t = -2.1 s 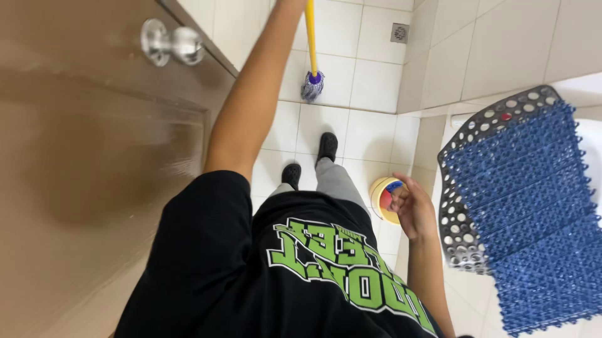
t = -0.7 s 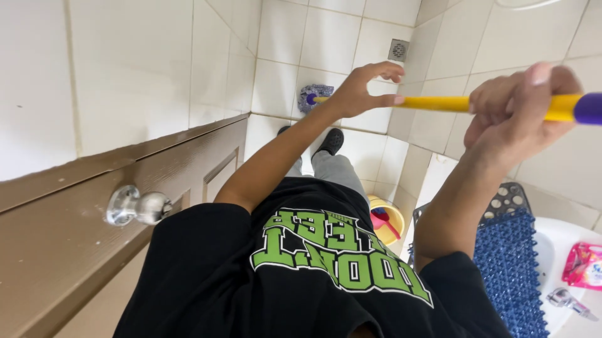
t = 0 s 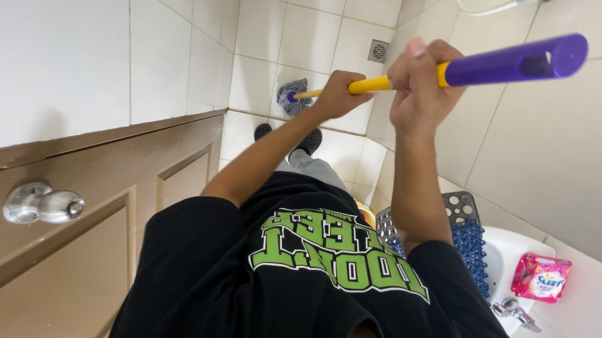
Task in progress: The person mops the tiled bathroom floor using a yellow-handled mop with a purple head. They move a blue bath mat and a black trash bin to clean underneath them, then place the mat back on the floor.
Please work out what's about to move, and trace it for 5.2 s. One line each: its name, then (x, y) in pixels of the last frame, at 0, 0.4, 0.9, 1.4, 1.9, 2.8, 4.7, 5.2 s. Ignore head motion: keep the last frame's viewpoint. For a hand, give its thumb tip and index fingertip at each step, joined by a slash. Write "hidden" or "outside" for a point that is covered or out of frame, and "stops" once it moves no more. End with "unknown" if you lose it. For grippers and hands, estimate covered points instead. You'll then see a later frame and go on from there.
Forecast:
yellow-handled mop with purple head: (372, 84) (338, 77) (329, 32) outside outside outside (308, 255) outside
left hand: (372, 86)/(361, 89) (355, 85)/(346, 85) (346, 50)/(335, 53) (322, 16)/(312, 24) outside outside (327, 221)/(317, 214) (280, 324)/(282, 314)
right hand: (419, 44)/(429, 71) (349, 61)/(381, 81) outside/(357, 7) outside outside outside unknown

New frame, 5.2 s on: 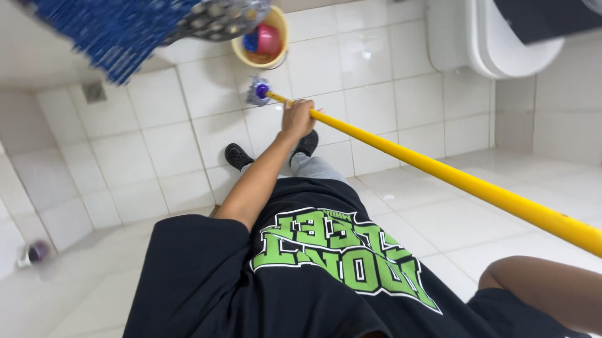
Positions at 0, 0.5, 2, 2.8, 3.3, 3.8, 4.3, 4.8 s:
yellow-handled mop with purple head: (348, 130) hidden (483, 134) (349, 110) (313, 104) (427, 102) (322, 112) (284, 146)
left hand: (322, 110)/(313, 111) (387, 127)/(380, 115) (439, 140)/(445, 132) (316, 79)/(324, 85) (302, 90)/(302, 89) (393, 74)/(396, 76) (302, 94)/(307, 97) (288, 110)/(289, 100)

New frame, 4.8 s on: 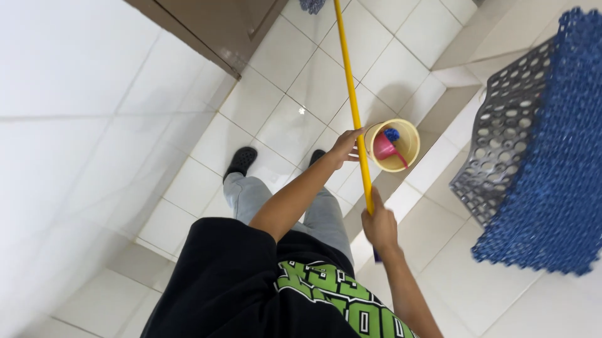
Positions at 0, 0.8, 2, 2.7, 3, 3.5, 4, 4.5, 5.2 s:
yellow-handled mop with purple head: (353, 99) (268, 195) (232, 234) (306, 194) (269, 229) (269, 224) (336, 154) (280, 209) (319, 156)
left hand: (363, 130)/(362, 136) (258, 235)/(250, 226) (225, 262)/(222, 252) (241, 200)/(241, 196) (238, 238)/(238, 232) (226, 227)/(225, 224) (265, 190)/(264, 188) (267, 238)/(263, 237) (306, 185)/(295, 176)
right hand: (367, 213)/(376, 186) (233, 318)/(237, 321) unknown

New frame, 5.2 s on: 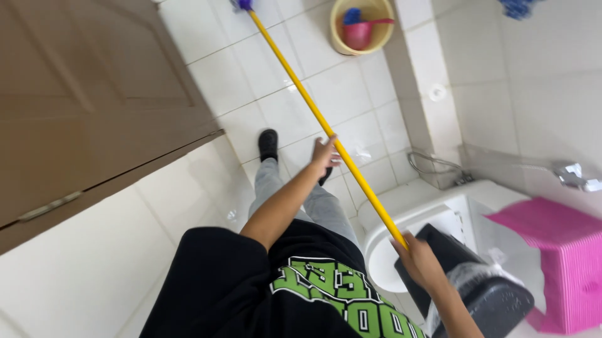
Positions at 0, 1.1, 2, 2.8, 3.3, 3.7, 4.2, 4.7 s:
yellow-handled mop with purple head: (315, 111) (261, 80) outside outside outside outside outside outside
left hand: (336, 138)/(324, 140) (315, 137)/(319, 144) (276, 96)/(273, 105) outside outside unknown
right hand: (392, 241)/(399, 243) (335, 208)/(343, 209) (281, 69)/(292, 82) (323, 81)/(333, 94) outside/(322, 7) outside outside outside

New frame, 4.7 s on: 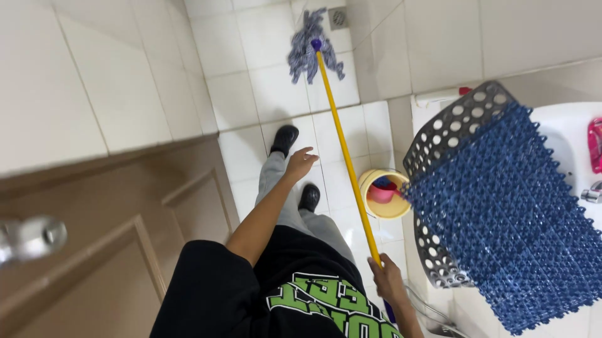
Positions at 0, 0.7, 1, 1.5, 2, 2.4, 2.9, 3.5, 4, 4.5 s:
yellow-handled mop with purple head: (346, 155) (270, 161) (272, 186) (254, 194) (270, 135) (301, 137) (330, 171) (323, 178) (300, 140) (304, 135)
left hand: (319, 158)/(315, 147) (289, 206)/(285, 205) (274, 226)/(273, 224) (272, 235)/(273, 231) (266, 197)/(266, 192) (295, 196)/(293, 193) (306, 214)/(305, 210) (339, 188)/(332, 189) (317, 161)/(310, 158) (313, 166)/(310, 150)
right hand: (372, 261)/(375, 266) (307, 228)/(313, 230) (319, 266)/(325, 260) (299, 269)/(304, 267) (293, 196)/(294, 197) (317, 203)/(316, 205) (335, 243)/(334, 241) (356, 308)/(362, 293) (333, 280)/(343, 263) (315, 237)/(319, 231)

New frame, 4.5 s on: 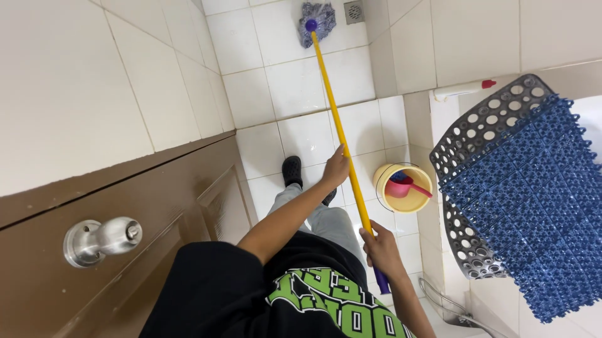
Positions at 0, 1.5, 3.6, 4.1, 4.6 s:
yellow-handled mop with purple head: (340, 131) (362, 173) (337, 103) (334, 85) (335, 99)
left hand: (346, 162)/(342, 146) (378, 190)/(375, 197) (313, 171)/(313, 149) (304, 147)/(310, 130) (312, 162)/(314, 150)
right hand: (360, 231)/(361, 225) (389, 268)/(389, 260) outside unknown

